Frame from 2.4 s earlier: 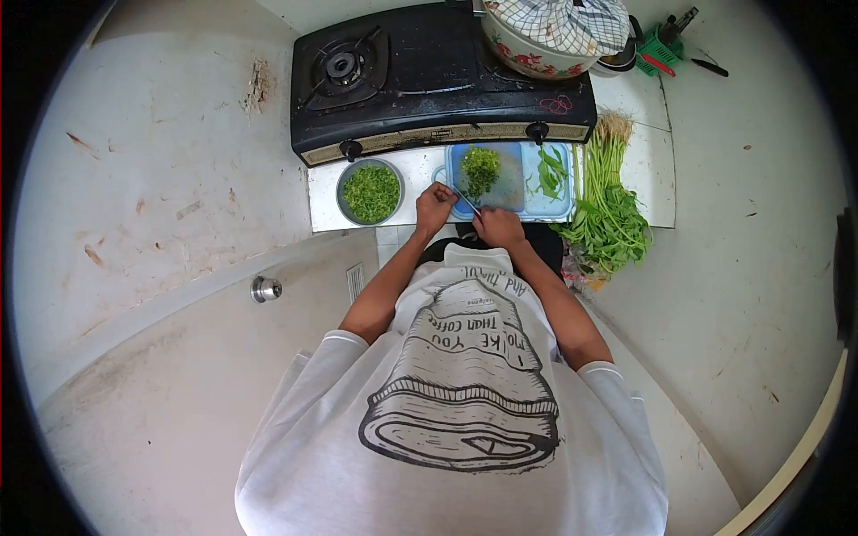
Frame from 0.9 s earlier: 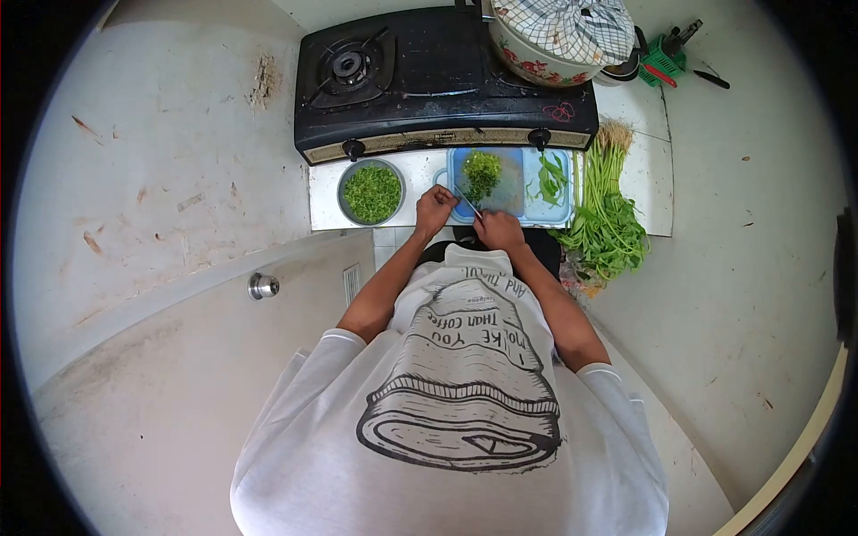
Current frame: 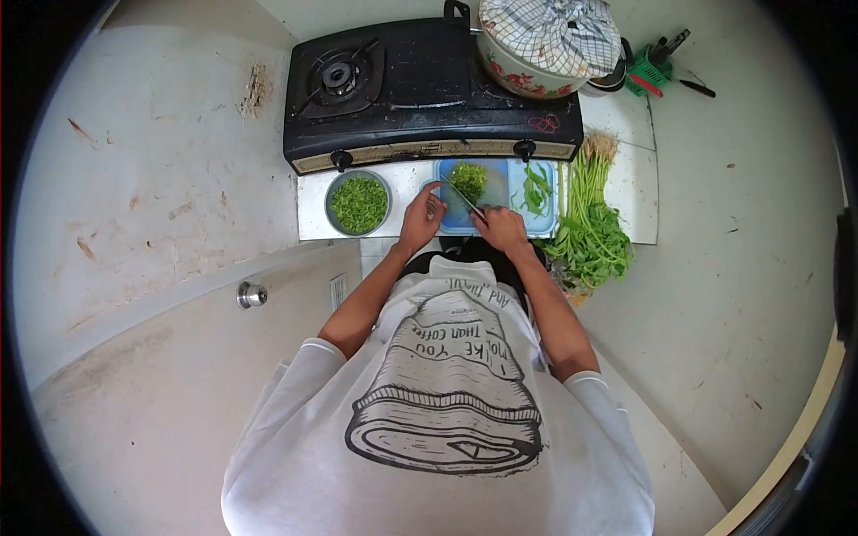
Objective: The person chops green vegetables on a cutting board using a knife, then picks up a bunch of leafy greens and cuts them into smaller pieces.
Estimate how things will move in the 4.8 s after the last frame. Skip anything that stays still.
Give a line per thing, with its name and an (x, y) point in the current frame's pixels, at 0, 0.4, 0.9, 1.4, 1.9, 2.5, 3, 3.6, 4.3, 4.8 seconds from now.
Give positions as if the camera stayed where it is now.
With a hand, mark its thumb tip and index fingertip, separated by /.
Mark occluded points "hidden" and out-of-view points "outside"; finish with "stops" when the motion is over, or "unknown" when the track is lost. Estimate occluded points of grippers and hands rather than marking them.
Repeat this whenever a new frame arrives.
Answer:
red-handled kitchen knife: (473, 206) (477, 205) (485, 208) (484, 205) (492, 206) (538, 223) (567, 228) (572, 225) (581, 220) (571, 178)
small bunch of long green leaves: (534, 196) (534, 196) (534, 196) (534, 196) (534, 196) (534, 196) (537, 190) (533, 193) (540, 198) (553, 205)
left hand: (444, 205)/(443, 186) (457, 206)/(468, 184) (446, 203)/(456, 178) (439, 211)/(446, 188) (456, 211)/(471, 188) (513, 185)/(520, 175) (531, 185)/(531, 178) (516, 188)/(520, 179) (530, 194)/(535, 190) (552, 204)/(556, 197)
right hand: (474, 217)/(486, 217) (484, 217)/(497, 214) (492, 224)/(504, 221) (498, 216)/(505, 207) (502, 218)/(508, 210) (542, 239)/(546, 238) (571, 248)/(573, 249) (578, 242)/(580, 242) (586, 237)/(586, 241) (564, 202)/(567, 196)

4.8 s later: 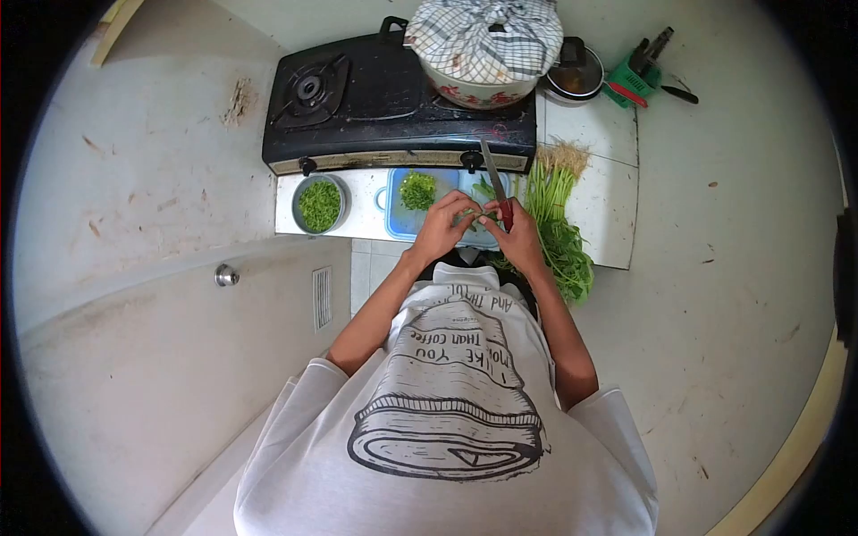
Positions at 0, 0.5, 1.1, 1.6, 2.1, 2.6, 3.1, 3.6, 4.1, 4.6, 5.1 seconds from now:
red-handled kitchen knife: (499, 190) (501, 183) (471, 178) (408, 169) (421, 154) (452, 163) (455, 205) (428, 228) (423, 234) (424, 230) (413, 227)
small bunch of long green leaves: (476, 218) (458, 227) (424, 213) (367, 206) (382, 197) (407, 218) (391, 222) stops
left hand: (474, 217)/(478, 209) (457, 221)/(459, 214) (423, 207)/(427, 200) (372, 205)/(374, 193) (386, 190)/(392, 193) (419, 203)/(426, 203) (401, 223)/(403, 216) (393, 225)/(397, 218) stops
right hand: (488, 215)/(494, 210) (477, 216)/(484, 212) (440, 208)/(452, 210) (378, 197)/(392, 201) (393, 185)/(407, 188) (430, 197)/(446, 199) (450, 226)/(465, 230) (430, 242)/(444, 243) (424, 248)/(440, 246) (424, 243)/(439, 245) (414, 239)/(428, 239)

